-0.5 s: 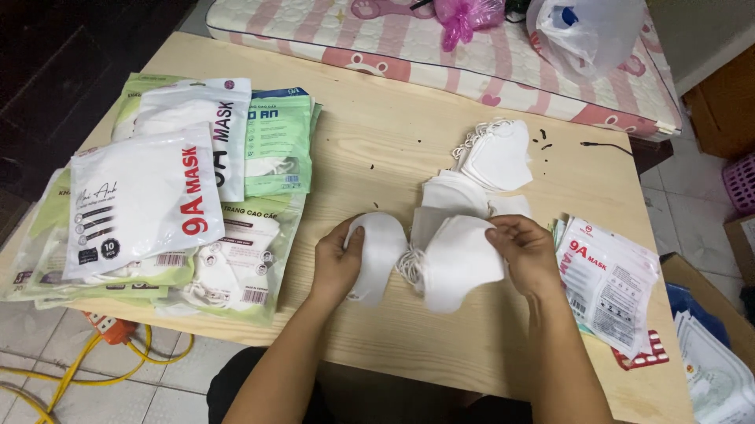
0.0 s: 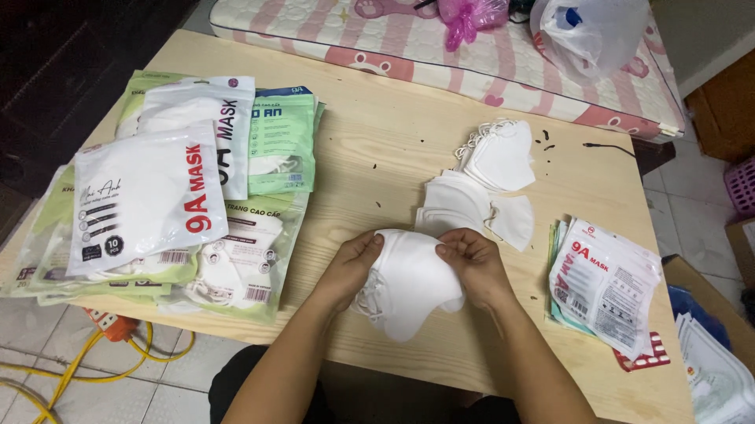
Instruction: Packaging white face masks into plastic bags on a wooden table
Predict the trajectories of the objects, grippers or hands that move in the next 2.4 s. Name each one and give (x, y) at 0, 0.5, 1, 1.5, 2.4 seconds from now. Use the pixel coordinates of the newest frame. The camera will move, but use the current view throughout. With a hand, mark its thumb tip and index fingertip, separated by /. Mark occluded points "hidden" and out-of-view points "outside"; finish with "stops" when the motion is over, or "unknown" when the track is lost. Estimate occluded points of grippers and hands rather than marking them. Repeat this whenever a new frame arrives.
stack of white face masks: (389, 283) (393, 281) (400, 285) (397, 279) (376, 254)
white folded face mask: hidden hidden hidden (450, 263) (471, 261)
left hand: (378, 235)/(393, 232) (382, 236)/(396, 235) (384, 237)/(399, 235) (383, 243)/(392, 233) (360, 226)/(369, 212)
right hand: (438, 248)/(441, 240) (446, 242)/(446, 234) (432, 249)/(433, 243) (450, 239)/(460, 219) (484, 237)/(492, 226)

